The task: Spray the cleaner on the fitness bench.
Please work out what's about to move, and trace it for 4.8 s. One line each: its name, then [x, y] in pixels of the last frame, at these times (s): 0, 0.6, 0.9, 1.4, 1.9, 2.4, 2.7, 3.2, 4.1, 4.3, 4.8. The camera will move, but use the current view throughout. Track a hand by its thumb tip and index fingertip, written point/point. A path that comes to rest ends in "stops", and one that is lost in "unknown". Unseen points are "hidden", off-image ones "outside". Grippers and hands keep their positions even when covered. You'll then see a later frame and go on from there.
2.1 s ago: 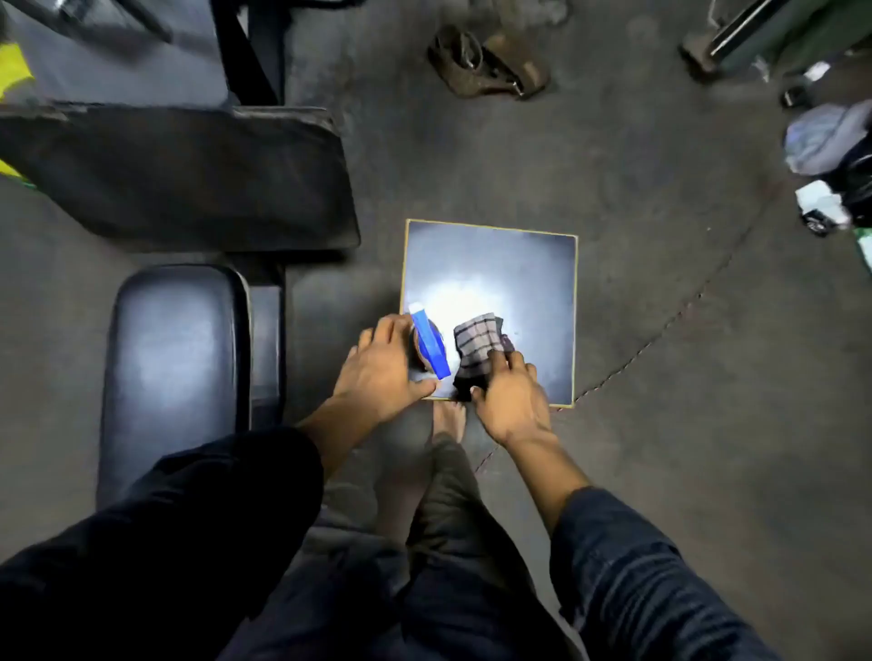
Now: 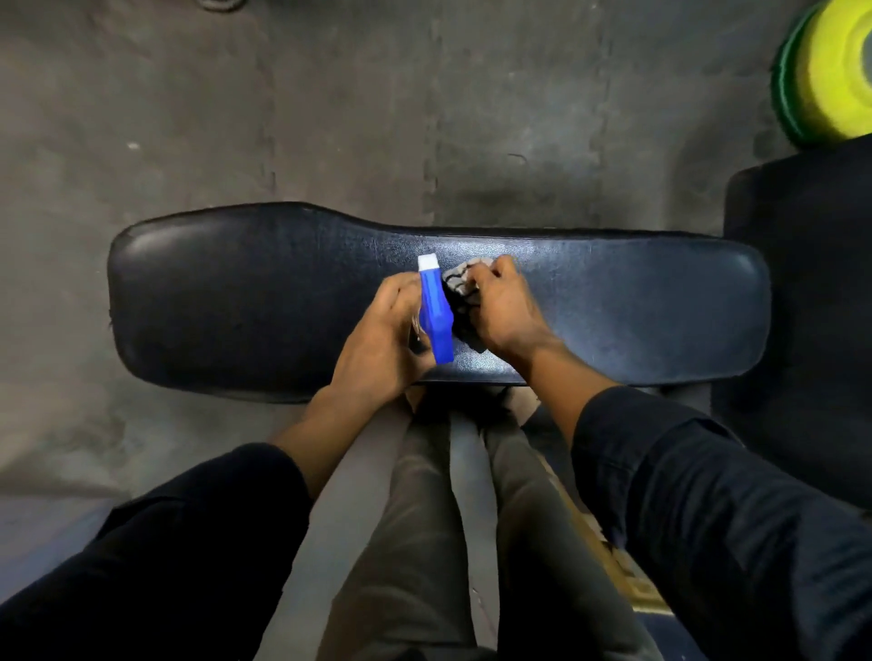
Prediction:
spray bottle with blue trigger head: [431, 319] [411, 314] [432, 325] [530, 320] [669, 372] [641, 392] [572, 385] [491, 384] [396, 263] [403, 289] [396, 279]
checkered rag: [465, 289] [471, 289] [471, 289] [471, 289] [471, 289] [471, 289] [454, 299] [396, 303] [359, 316] [360, 321] [376, 347]
left hand: [439, 351]/[434, 293] [445, 349]/[410, 276] unknown
right hand: [470, 311]/[468, 291] [442, 347]/[448, 256] [410, 352]/[419, 287] [485, 336]/[505, 315] [650, 348]/[676, 333] [631, 375]/[644, 372] [556, 384]/[572, 381] [477, 395]/[494, 386] [349, 264]/[363, 214] [351, 294]/[369, 259] [354, 294]/[368, 271]

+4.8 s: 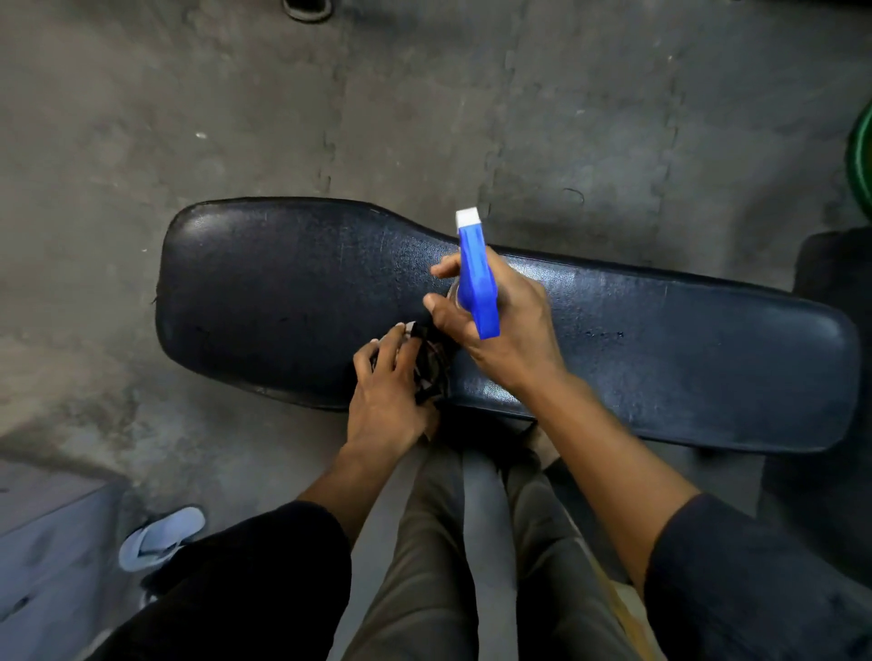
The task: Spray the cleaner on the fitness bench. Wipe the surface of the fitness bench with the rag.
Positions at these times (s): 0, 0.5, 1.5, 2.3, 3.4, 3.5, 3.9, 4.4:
spray bottle with blue trigger head: [469, 292] [446, 293] stops
checkered rag: [425, 363] [459, 397] [773, 387] [787, 367] [709, 388] [758, 398] [670, 350] [650, 337]
left hand: [430, 404]/[414, 338] [462, 422]/[457, 374] [737, 384]/[750, 325] [702, 358]/[736, 314] [610, 340]/[616, 297] [591, 344]/[598, 301] [589, 346]/[599, 301] [582, 339]/[597, 299]
right hand: [429, 299]/[446, 278] [440, 354]/[486, 269] [787, 394]/[778, 386] [742, 381]/[774, 345] [665, 416]/[693, 369] [713, 412]/[742, 373] [629, 371]/[654, 325] [610, 362]/[635, 314]

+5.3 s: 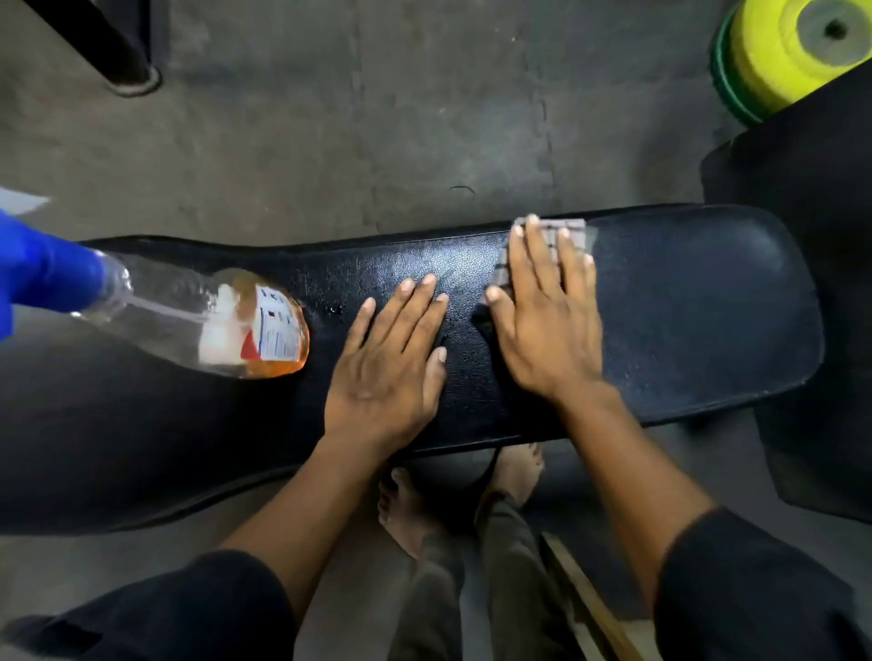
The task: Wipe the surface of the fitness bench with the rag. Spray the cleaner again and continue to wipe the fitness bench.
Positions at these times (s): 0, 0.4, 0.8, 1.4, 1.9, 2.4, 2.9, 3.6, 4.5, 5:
checkered rag: [545, 256] [530, 328] [411, 370] [381, 387] [362, 295] [385, 273] [405, 322] [387, 246] [376, 341] [376, 341]
left hand: [437, 348]/[434, 292] [416, 421]/[398, 355] [321, 464]/[318, 423] [228, 364]/[196, 319] [237, 367]/[205, 327] [239, 370]/[209, 337] [238, 364]/[193, 315] [247, 375]/[219, 338] [233, 390]/[210, 321] [161, 411]/[151, 340]
right hand: [494, 287]/[516, 226] [499, 369]/[505, 304] [388, 430]/[381, 359] [358, 454]/[350, 377] [329, 350]/[334, 278] [341, 324]/[369, 251] [355, 365]/[395, 301] [344, 277]/[368, 217] [315, 370]/[331, 302] outside

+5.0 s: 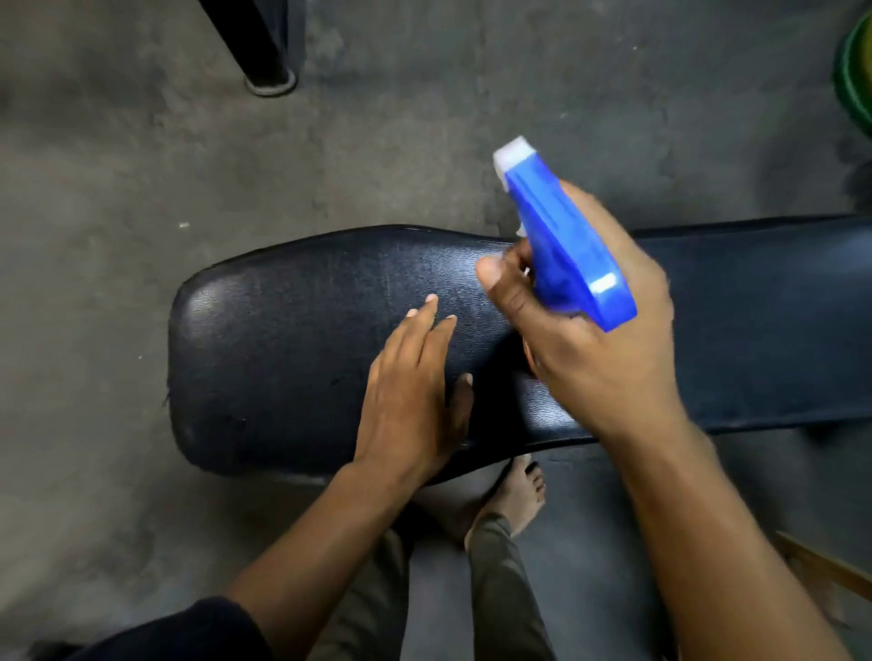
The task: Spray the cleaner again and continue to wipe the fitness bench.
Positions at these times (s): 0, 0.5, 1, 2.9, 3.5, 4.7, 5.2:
spray bottle with blue trigger head: [556, 273] [457, 480] [380, 478] [802, 338] [778, 300] [764, 344] [764, 344]
checkered rag: [626, 327] [626, 327] [626, 327] [626, 327] [626, 327] [544, 349] [480, 370]
left hand: [461, 380]/[447, 316] [338, 403]/[305, 350] [261, 379]/[204, 339] [628, 357]/[625, 295] [618, 359]/[613, 303] [471, 319]/[472, 270] [381, 325]/[372, 279]
right hand: [491, 265]/[519, 196] [393, 443]/[429, 456] [297, 468]/[339, 485] outside [736, 337]/[762, 317] [539, 371]/[570, 312] [463, 403]/[479, 340]

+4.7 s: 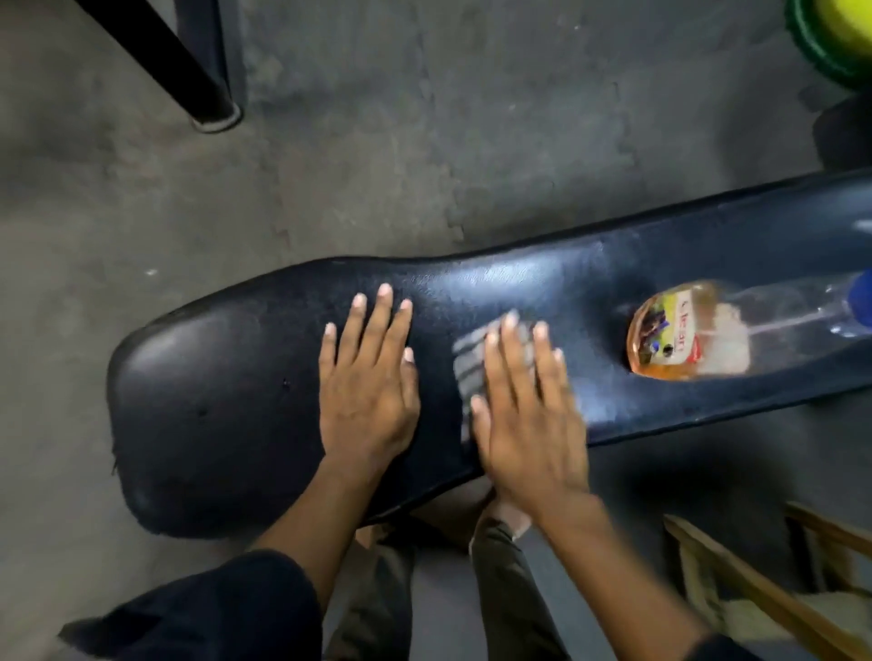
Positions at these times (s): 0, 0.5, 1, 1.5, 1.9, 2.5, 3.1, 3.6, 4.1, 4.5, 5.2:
checkered rag: [488, 365] [427, 395] [306, 389] [273, 339] [314, 315] [312, 350] [254, 302] [223, 327] [238, 332] [241, 404] [220, 327]
left hand: [402, 349]/[398, 297] [310, 369]/[297, 321] [204, 394]/[207, 341] [208, 397]/[208, 342] [209, 394]/[211, 342] [203, 396]/[209, 342] [152, 433]/[131, 387] [159, 436]/[132, 386] [151, 446]/[131, 387] [153, 445]/[129, 388] [188, 465]/[139, 409]
right hand: [480, 392]/[504, 327] [407, 435]/[416, 367] [274, 424]/[294, 357] [250, 381]/[268, 312] [279, 356]/[309, 285] [272, 380]/[302, 316] [221, 331]/[244, 271] [186, 361]/[207, 297] [199, 368]/[225, 304] [206, 452]/[210, 381] [178, 361]/[202, 300]

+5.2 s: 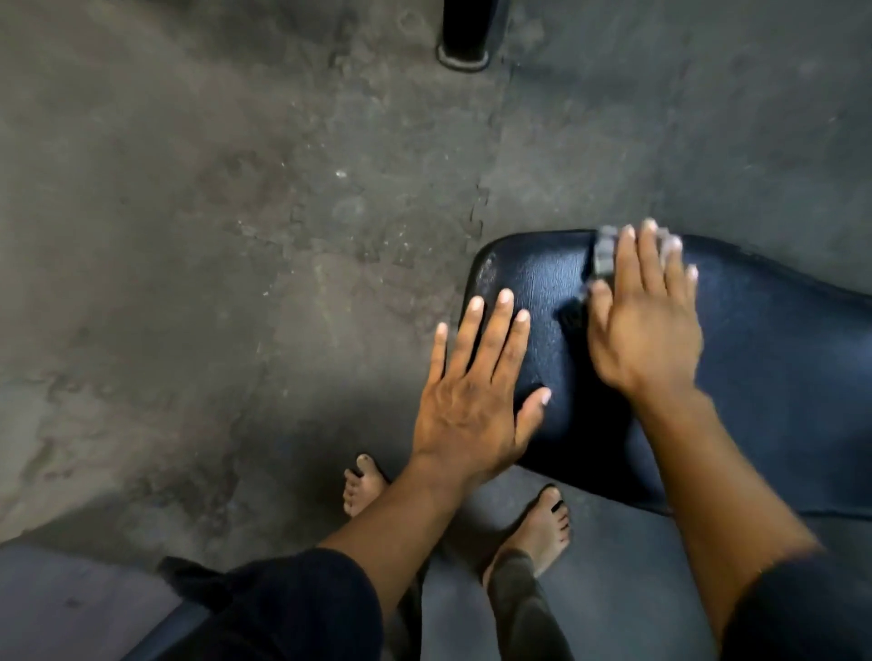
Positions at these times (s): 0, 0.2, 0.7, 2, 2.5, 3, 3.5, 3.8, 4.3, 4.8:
checkered rag: [621, 267] [540, 254] [534, 295] [559, 415] [642, 412] [816, 420] outside outside outside outside
left hand: [536, 388]/[512, 314] [530, 394]/[505, 325] [482, 318]/[477, 270] [518, 354]/[502, 283] [574, 382]/[573, 314] [759, 466]/[769, 390] [811, 513]/[842, 430] outside outside outside
right hand: [597, 284]/[629, 234] [534, 284]/[541, 226] [510, 332]/[539, 265] [532, 445]/[578, 378] [613, 445]/[657, 382] [791, 446]/[832, 393] [868, 455]/outside outside outside outside

